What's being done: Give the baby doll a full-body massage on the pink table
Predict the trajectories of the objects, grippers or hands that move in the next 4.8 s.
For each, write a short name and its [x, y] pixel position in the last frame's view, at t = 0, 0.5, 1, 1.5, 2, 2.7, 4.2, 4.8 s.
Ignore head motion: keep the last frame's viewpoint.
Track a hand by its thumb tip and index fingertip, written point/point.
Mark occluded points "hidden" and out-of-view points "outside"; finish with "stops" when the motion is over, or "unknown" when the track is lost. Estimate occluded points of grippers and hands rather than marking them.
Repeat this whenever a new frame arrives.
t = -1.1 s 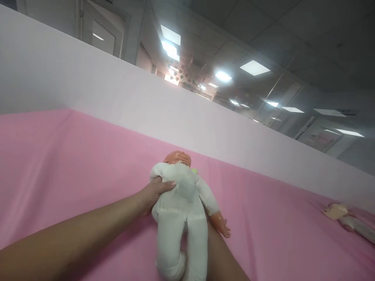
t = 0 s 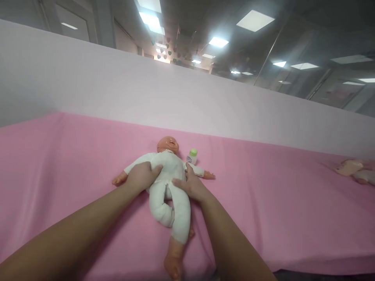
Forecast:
baby doll in white outfit: [169, 176] [171, 177] [168, 177] [167, 176] [162, 185] stops
left hand: [162, 166]/[152, 174] [173, 198]/[167, 181] [157, 207]/[163, 170] [157, 194]/[160, 166] [151, 212]/[153, 183] [169, 137]/[165, 138] [162, 145]/[160, 141] [162, 146]/[157, 142]
right hand: [174, 180]/[179, 168] [173, 186]/[177, 175] [175, 203]/[172, 174] [176, 186]/[184, 187] [166, 201]/[176, 197] [176, 139]/[179, 140] [170, 144]/[172, 141] [164, 147]/[170, 141]

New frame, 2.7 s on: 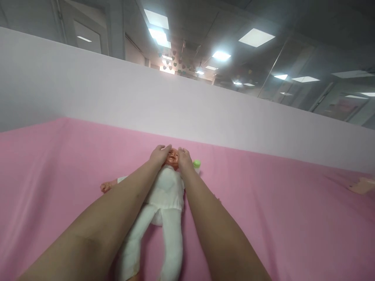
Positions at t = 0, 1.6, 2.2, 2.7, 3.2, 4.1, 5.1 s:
left hand: [171, 146]/[167, 147] [164, 154]/[162, 150] [164, 156]/[158, 151] [162, 156]/[161, 151] [167, 156]/[162, 152] unknown
right hand: [178, 149]/[181, 149] [172, 154]/[174, 151] [166, 156]/[172, 151] [174, 155]/[176, 153] [169, 157]/[175, 151] stops

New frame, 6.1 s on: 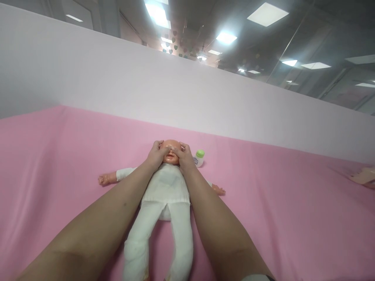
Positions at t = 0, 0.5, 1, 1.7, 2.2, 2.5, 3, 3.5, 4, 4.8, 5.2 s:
left hand: [169, 147]/[164, 142] [165, 145]/[165, 142] [169, 147]/[164, 140] [166, 145]/[166, 139] [167, 152]/[166, 154] [173, 160]/[168, 153] [170, 155]/[167, 154] [166, 151]/[165, 153] [171, 157]/[167, 154] [169, 155]/[165, 153] [169, 156]/[164, 152]
right hand: [174, 147]/[180, 142] [178, 145]/[179, 143] [173, 148]/[179, 143] [180, 147]/[179, 144] [176, 154]/[177, 155] [170, 161]/[176, 153] [174, 158]/[176, 152] [180, 153]/[179, 149] [170, 158]/[177, 148] [171, 158]/[178, 151] [174, 156]/[178, 153]

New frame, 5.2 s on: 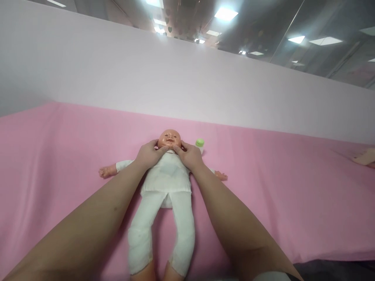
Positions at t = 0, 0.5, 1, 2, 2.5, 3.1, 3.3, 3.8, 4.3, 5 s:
left hand: [168, 147]/[163, 143] [160, 140]/[162, 149] [170, 148]/[164, 143] [169, 148]/[164, 141] [159, 141]/[162, 144] [167, 146]/[163, 144] [163, 143]/[163, 143] [169, 148]/[163, 144] [165, 144]/[162, 143] [163, 139]/[162, 142]
right hand: [173, 147]/[178, 143] [180, 143]/[177, 148] [169, 149]/[178, 146] [169, 150]/[180, 147] [181, 143]/[180, 146] [175, 146]/[179, 139] [179, 144]/[179, 139] [171, 149]/[179, 140] unknown

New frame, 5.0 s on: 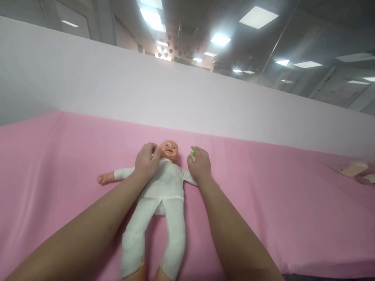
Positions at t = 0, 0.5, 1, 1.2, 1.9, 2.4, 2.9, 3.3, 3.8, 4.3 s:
left hand: [160, 148]/[159, 152] [188, 145]/[190, 152] [186, 147]/[190, 153] [170, 148]/[177, 154] [139, 146]/[157, 148] [144, 146]/[166, 148] [133, 145]/[155, 147] [144, 146]/[166, 148] [133, 144]/[155, 146] [146, 147]/[168, 149]
right hand: [190, 157]/[190, 148] [194, 160]/[191, 149] [194, 161]/[191, 149] [190, 158]/[191, 147] [138, 194]/[142, 169] [138, 187]/[146, 160] [125, 210]/[138, 170] [130, 196]/[144, 161] [131, 198]/[142, 169] [134, 194]/[145, 160]

